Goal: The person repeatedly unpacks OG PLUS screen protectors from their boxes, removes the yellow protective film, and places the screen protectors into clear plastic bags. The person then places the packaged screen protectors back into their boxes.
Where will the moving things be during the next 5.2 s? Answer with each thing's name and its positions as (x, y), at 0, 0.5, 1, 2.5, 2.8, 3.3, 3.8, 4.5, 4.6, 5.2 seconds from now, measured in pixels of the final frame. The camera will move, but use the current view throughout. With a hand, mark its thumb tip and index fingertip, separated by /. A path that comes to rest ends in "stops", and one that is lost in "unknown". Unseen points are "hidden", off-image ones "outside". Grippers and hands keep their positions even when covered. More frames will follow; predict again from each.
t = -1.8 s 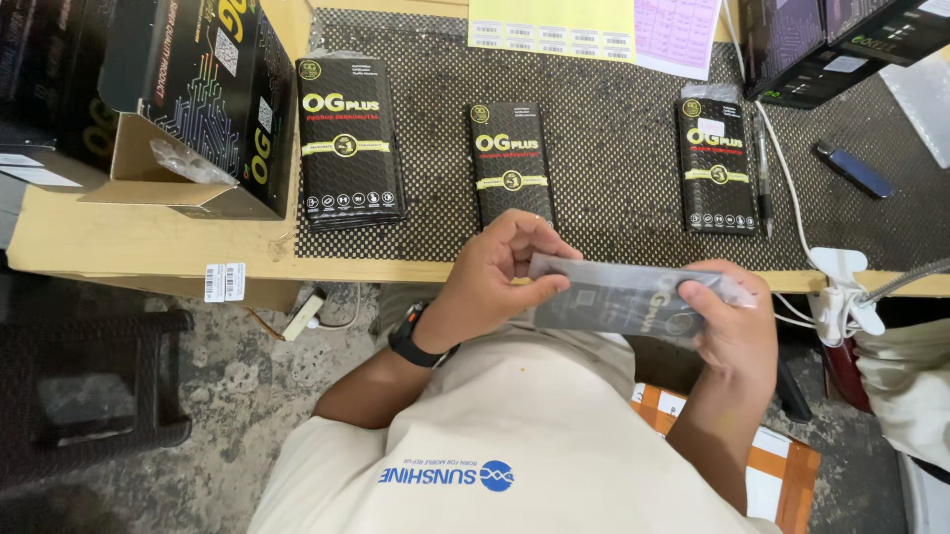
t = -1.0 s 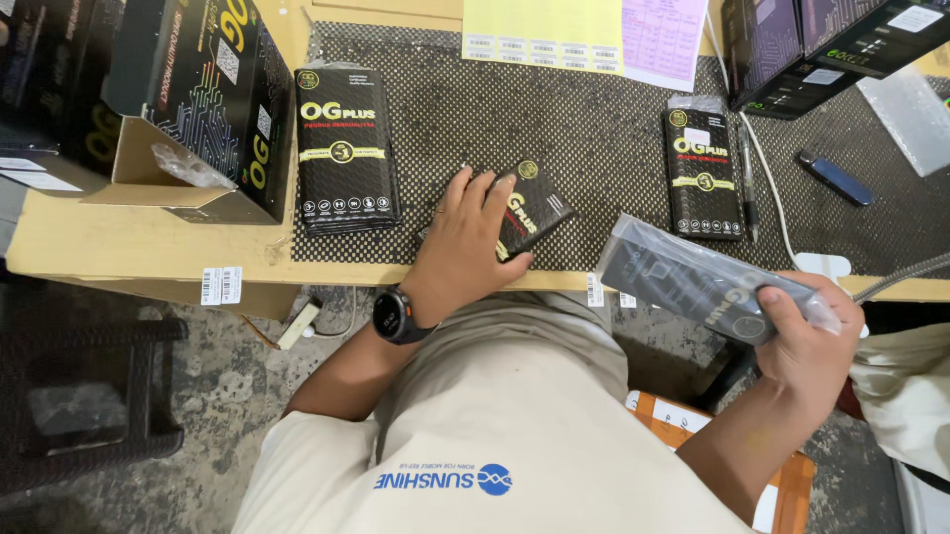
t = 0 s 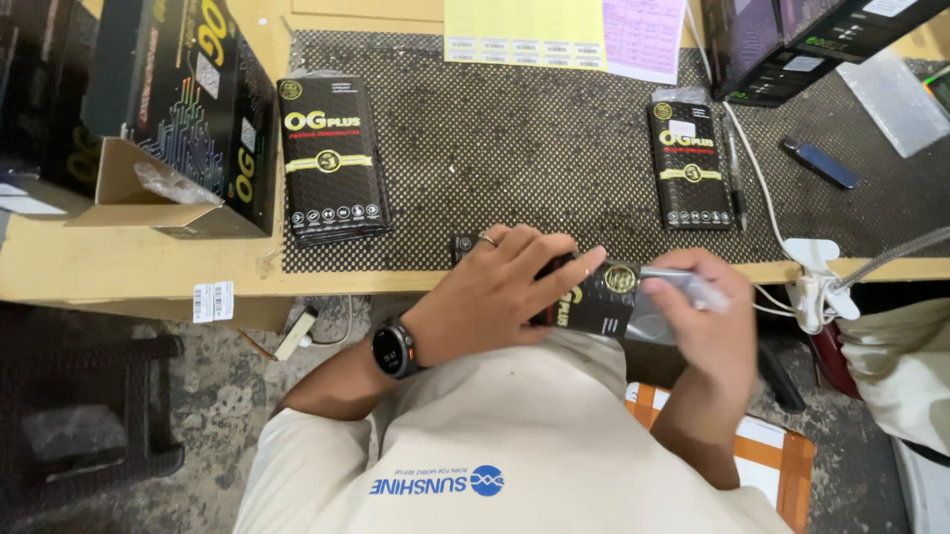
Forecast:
black OG PLUS sleeve box: (549, 285) (556, 306) (587, 262) (691, 165) stops
black OG PLUS sleeve box: (331, 154) (331, 154) (331, 154) (503, 287) (554, 292) (493, 198) (453, 176) (443, 174) stops
black screen in clear bag: (671, 297) (655, 318) (594, 164) hidden hidden hidden hidden hidden hidden hidden
yellow-backed phone screen: hidden hidden hidden hidden hidden (770, 236) (742, 262) (623, 264) (608, 262) (674, 262)
clear plastic bag: hidden hidden hidden hidden hidden (766, 235) (745, 259) (625, 252) (594, 258) (617, 243)
left hand: (557, 334)/(602, 263) (557, 355)/(601, 283) (533, 280)/(515, 200) (472, 322)/(465, 314) (534, 341)/(532, 240) (510, 265)/(444, 179) (510, 265)/(489, 222) (550, 330)/(548, 328) (550, 326)/(549, 327) (514, 280)/(534, 282)
right hand: (646, 290)/(652, 280) (630, 343)/(619, 294) (584, 291)/(614, 234) (648, 348)/(610, 252) (667, 290)/(633, 304) (868, 291)/(852, 237) (842, 292)/(820, 257) (672, 266)/(680, 233) (622, 279)/(622, 274) (762, 271)/(740, 224)

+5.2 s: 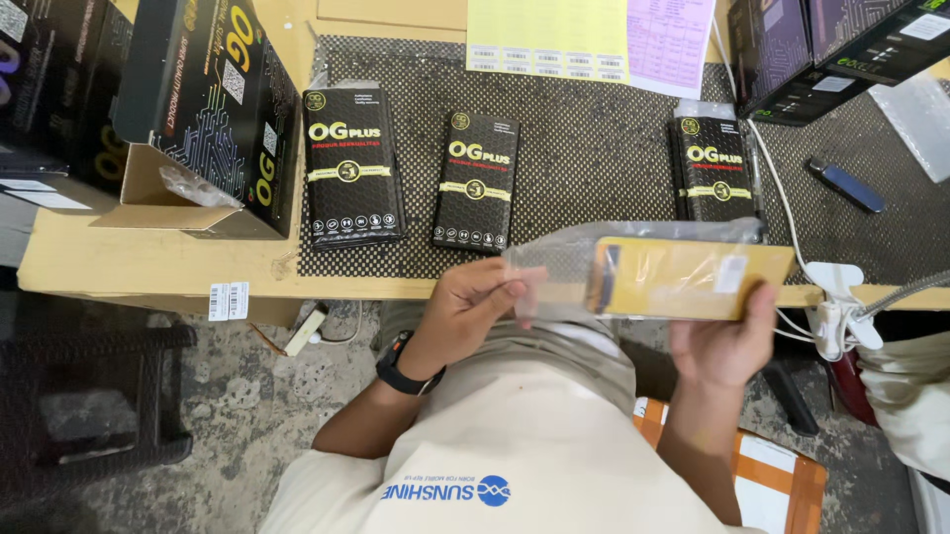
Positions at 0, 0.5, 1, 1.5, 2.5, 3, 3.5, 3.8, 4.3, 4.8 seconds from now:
yellow-backed phone screen: (687, 279) (849, 281) (801, 276) (775, 282) (543, 149) (542, 174) (541, 179) (531, 172) (542, 179) (544, 179)
clear plastic bag: (631, 267) (491, 202) (459, 183) (435, 157) stops
left hand: (524, 292)/(544, 294) (455, 235)/(454, 222) (441, 252)/(441, 199) (461, 239)/(512, 225) (544, 306)/(542, 202) (537, 317)/(540, 214) (539, 324)/(532, 201) (538, 316)/(536, 211) (548, 339)/(531, 206) (533, 345)/(518, 213)
right hand: (778, 293)/(758, 244) (922, 344)/(918, 288) (875, 321)/(872, 273) (850, 314)/(853, 269) (619, 344)/(559, 296) (575, 311)/(568, 322) (579, 319)/(572, 337) (590, 332)/(552, 336) (584, 342)/(572, 358) (587, 340)/(572, 361)

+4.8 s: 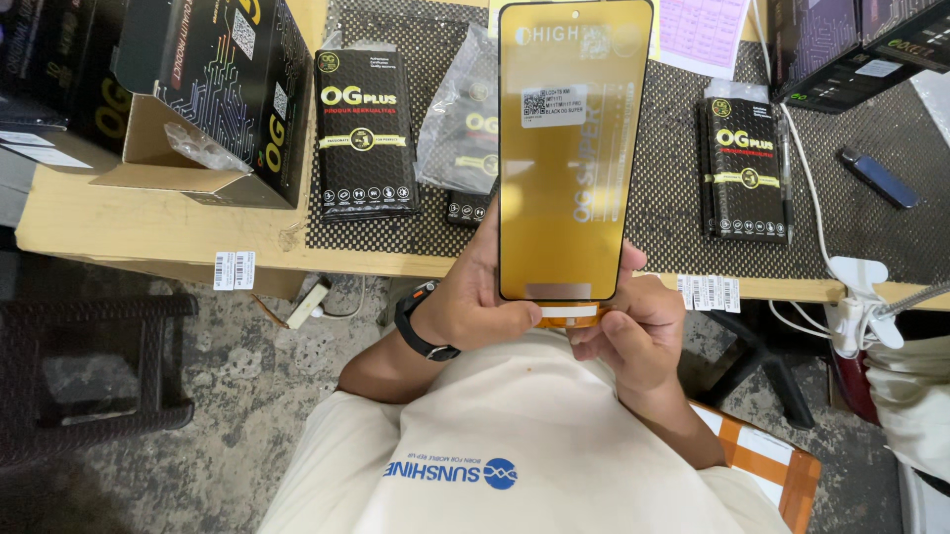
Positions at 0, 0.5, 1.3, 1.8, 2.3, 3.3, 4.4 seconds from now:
yellow-backed phone screen: (568, 151) (575, 155) (592, 166) (588, 158) (586, 161) (625, 201) (554, 133)
clear OG PLUS printed film: hidden hidden hidden hidden hidden (625, 201) (545, 279)
left hand: (547, 327)/(538, 188) (543, 326)/(569, 198) (580, 316)/(579, 214) (578, 291)/(577, 200) (584, 276)/(596, 218) (543, 261)/(549, 255) (519, 254)/(506, 237)
right hand: (605, 324)/(586, 345) (604, 341)/(586, 351) (626, 316)/(640, 340) (620, 298)/(634, 322) (617, 293)/(651, 269) (723, 222)/(739, 185) (598, 364)/(600, 361)

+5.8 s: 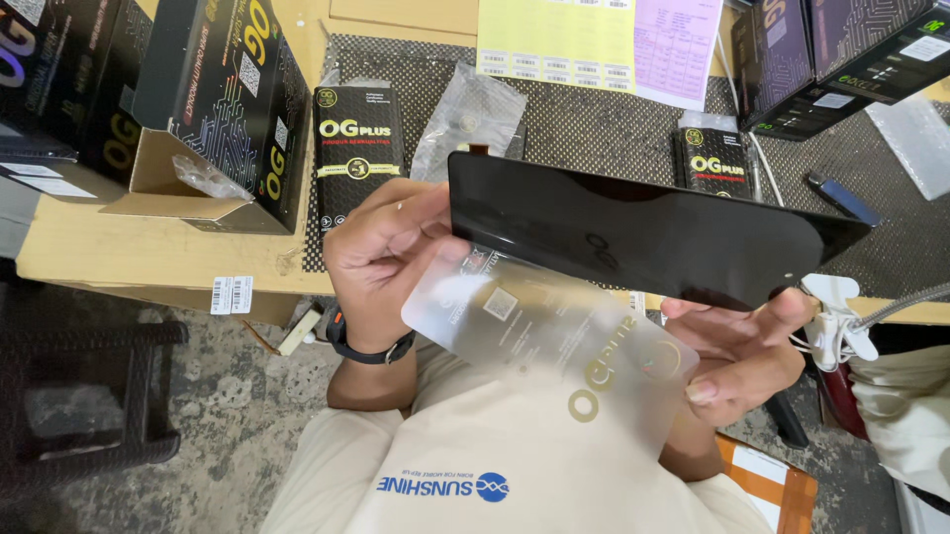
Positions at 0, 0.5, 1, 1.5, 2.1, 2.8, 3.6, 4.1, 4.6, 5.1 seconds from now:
yellow-backed phone screen: (646, 233) (632, 230) (628, 241) (623, 207) (612, 194) (589, 213) (567, 256) (573, 259) (589, 276) (592, 279)
clear OG PLUS printed film: (549, 338) (562, 346) (577, 352) (583, 313) (605, 298) (586, 227) (567, 256) (573, 253) (595, 253) (592, 288)
left hand: (465, 248)/(445, 200) (460, 273)/(453, 228) (471, 304)/(453, 261) (480, 250)/(462, 203) (482, 247)/(457, 211) (485, 236)/(467, 217) (479, 274)/(502, 224) (482, 236)/(503, 222) (509, 256)/(528, 244) (512, 261)/(533, 244)
right hand: (687, 375)/(704, 403) (711, 368)/(703, 369) (721, 360)/(716, 360) (726, 335)/(718, 333) (728, 315)/(721, 309) (696, 277)/(700, 273) (659, 297)/(663, 291) (675, 275)/(675, 272) (698, 251)/(697, 249) (699, 312)/(704, 316)

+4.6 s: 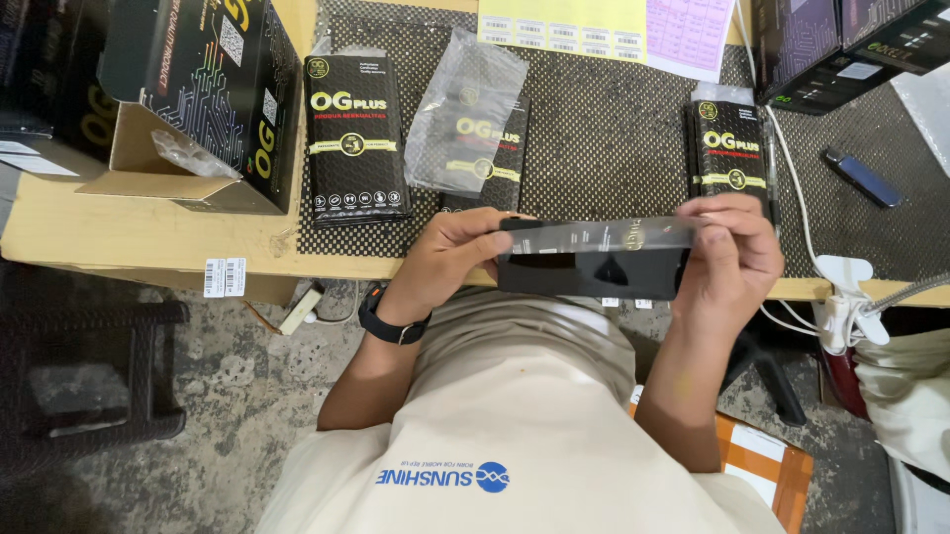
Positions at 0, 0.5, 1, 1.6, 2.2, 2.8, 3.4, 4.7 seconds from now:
yellow-backed phone screen: (594, 260) (598, 263) (556, 160) (557, 153) (562, 159) (552, 176) (487, 145) (508, 166)
clear OG PLUS printed film: (601, 236) (598, 272) (556, 160) (557, 153) (562, 159) (552, 176) hidden hidden
left hand: (511, 238)/(531, 226) (514, 244)/(536, 226) (497, 228)/(491, 198) (494, 232)/(480, 203) (520, 248)/(504, 196) (507, 237)/(494, 201) (487, 228)/(502, 176) (495, 241)/(509, 179)
right hand: (710, 233)/(709, 231) (709, 298)/(714, 303) (533, 330)/(536, 230) (631, 228)/(639, 163) (534, 243)/(537, 213) (540, 253)/(545, 218) (480, 280)/(492, 227) (498, 303)/(502, 216)

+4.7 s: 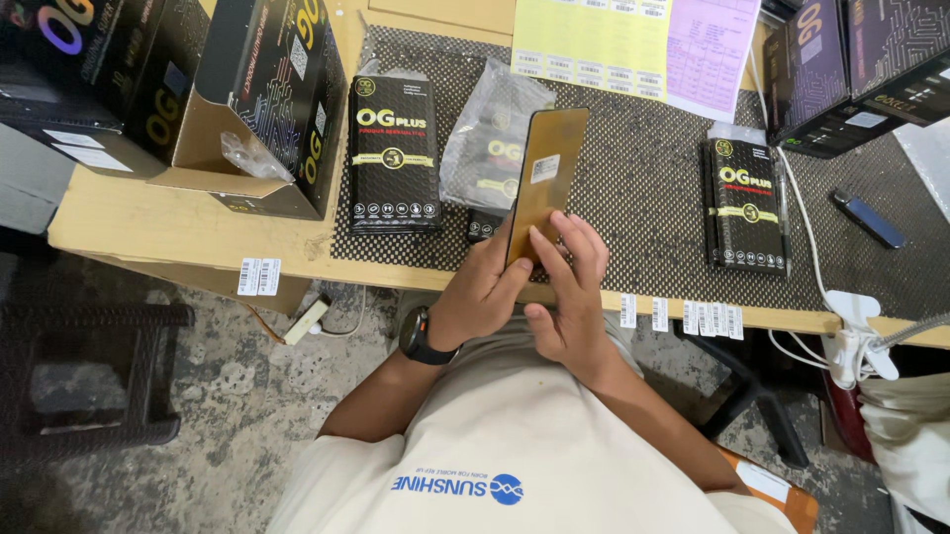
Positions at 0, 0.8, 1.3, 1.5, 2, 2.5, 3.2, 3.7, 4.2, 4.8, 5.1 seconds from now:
yellow-backed phone screen: (543, 193) (523, 240) (508, 242) (510, 238) (506, 238) (507, 235) (499, 235) (487, 231) (488, 231) (598, 247) (616, 264)
clear OG PLUS printed film: hidden hidden hidden hidden hidden hidden hidden hidden hidden (598, 247) (616, 264)
white barcode sticker: (628, 310) (628, 310) (628, 310) (628, 310) (559, 342) (506, 248) (493, 242) (479, 242) (479, 244) hidden hidden
left hand: (526, 262)/(544, 205) (520, 266)/(520, 206) (510, 252)/(545, 240) (510, 245)/(544, 229) (497, 237)/(539, 227) (484, 226)/(519, 232) (481, 230)/(529, 217) (491, 283)/(524, 218) (513, 246)/(526, 226) (605, 297)/(585, 194) (599, 287)/(594, 203)
right hand: (528, 321)/(534, 239) (574, 337)/(562, 252) (605, 382)/(581, 322) (643, 408)/(616, 345) (599, 404)/(583, 346) (502, 260)/(537, 259) (536, 238)/(584, 240) (534, 345)/(540, 338) (517, 330)/(523, 302) (560, 331)/(579, 263) (581, 327)/(585, 284)

